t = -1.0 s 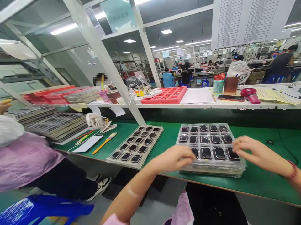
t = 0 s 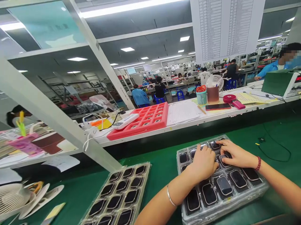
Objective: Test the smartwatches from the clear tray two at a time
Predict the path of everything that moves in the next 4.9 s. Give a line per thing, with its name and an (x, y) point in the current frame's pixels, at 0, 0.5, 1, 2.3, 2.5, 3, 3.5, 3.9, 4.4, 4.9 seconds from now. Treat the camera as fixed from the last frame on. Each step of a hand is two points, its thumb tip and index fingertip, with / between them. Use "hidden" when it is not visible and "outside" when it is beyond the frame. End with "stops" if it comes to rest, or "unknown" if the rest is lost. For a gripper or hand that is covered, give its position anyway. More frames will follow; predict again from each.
square smartwatch with black screen: (215, 166) (203, 152) (201, 145) (194, 139) stops
square smartwatch with black screen: (225, 161) (213, 149) (214, 141) (206, 136) (208, 136) stops
left hand: (219, 164)/(213, 158) (205, 148)/(203, 148) (204, 148)/(204, 145) (198, 143)/(197, 135) (198, 140)/(198, 137) (199, 141)/(197, 138) (196, 142)/(196, 139) (195, 141)/(196, 138) stops
right hand: (224, 160)/(224, 158) (211, 147)/(212, 147) (210, 143)/(214, 141) (207, 138)/(201, 134) (207, 137)/(201, 134) (208, 137)/(204, 135) (206, 136)/(203, 137) (206, 137)/(203, 138) (206, 134)/(203, 137) (208, 135)/(203, 135)

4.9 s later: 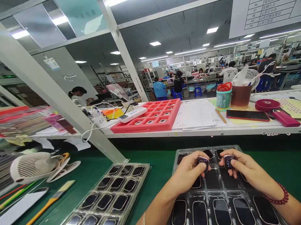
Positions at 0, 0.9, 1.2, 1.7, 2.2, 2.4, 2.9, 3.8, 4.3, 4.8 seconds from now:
square smartwatch with black screen: (230, 162) (227, 162) (229, 162) (231, 163) (232, 163) (227, 158) (225, 158) (228, 156) (227, 155) (228, 157)
left hand: (207, 165)/(209, 161) (209, 163)/(208, 150) (207, 162)/(211, 155) (208, 171)/(210, 153) stops
right hand: (227, 161)/(219, 157) (225, 164)/(217, 154) (228, 157)/(219, 154) (225, 166)/(219, 159) (228, 157)/(220, 156) (227, 164)/(219, 147) (229, 160)/(218, 148) (231, 159)/(221, 146) (231, 152)/(221, 146) (229, 166)/(220, 150)

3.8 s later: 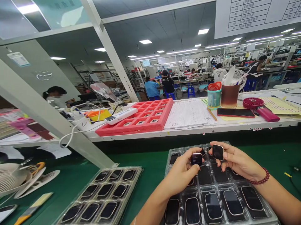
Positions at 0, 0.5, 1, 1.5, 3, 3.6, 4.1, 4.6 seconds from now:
square smartwatch with black screen: (218, 152) (217, 151) (218, 153) (219, 157) (218, 161) stops
left hand: (200, 167)/(203, 151) (200, 167)/(202, 151) (199, 167)/(202, 151) (201, 167)/(199, 144) (200, 162)/(203, 159) (200, 162)/(203, 159) (199, 166)/(202, 156) (199, 168)/(201, 154)
right hand: (221, 154)/(211, 143) (221, 148)/(211, 143) (219, 161)/(210, 147) (216, 163)/(210, 150) (215, 160)/(208, 158) (215, 160)/(209, 158) (215, 166)/(207, 154) (216, 165)/(207, 154)

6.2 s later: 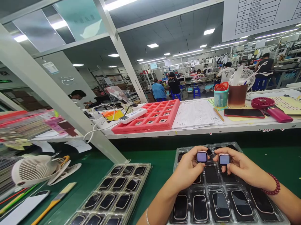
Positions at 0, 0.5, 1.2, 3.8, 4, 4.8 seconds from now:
right hand: (225, 167)/(215, 153) (224, 166)/(214, 156) (224, 164)/(215, 155) (219, 158)/(213, 154) (225, 167)/(217, 152) (223, 164)/(216, 153)

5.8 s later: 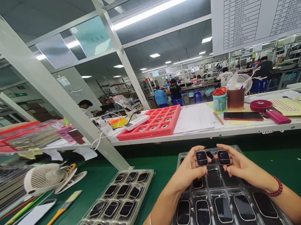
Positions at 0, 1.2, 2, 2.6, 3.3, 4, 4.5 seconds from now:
square smartwatch with black screen: (224, 157) (229, 160) stops
left hand: (208, 171)/(205, 149) (209, 165)/(208, 153) (210, 167)/(210, 154) (209, 162)/(209, 157) (209, 166)/(209, 156) (208, 167)/(209, 156) (207, 161)/(209, 158)
right hand: (225, 168)/(217, 147) (225, 169)/(219, 155) (226, 169)/(219, 157) (225, 164)/(218, 160) (226, 163)/(219, 160) (227, 162)/(220, 159) (226, 168)/(219, 158)

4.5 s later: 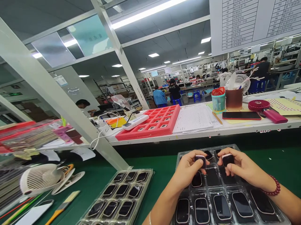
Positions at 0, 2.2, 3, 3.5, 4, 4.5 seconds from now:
square smartwatch with black screen: (200, 161) (198, 159) (174, 203) (190, 176) (200, 163) (199, 161)
square smartwatch with black screen: (228, 160) (232, 160) hidden hidden (226, 164) (226, 166)
left hand: (206, 160)/(207, 157) (205, 163)/(203, 154) (178, 210)/(189, 172) (186, 198)/(195, 165) (205, 168)/(207, 158) (206, 169)/(205, 154)
right hand: (224, 166)/(217, 157) (236, 160)/(222, 153) unknown

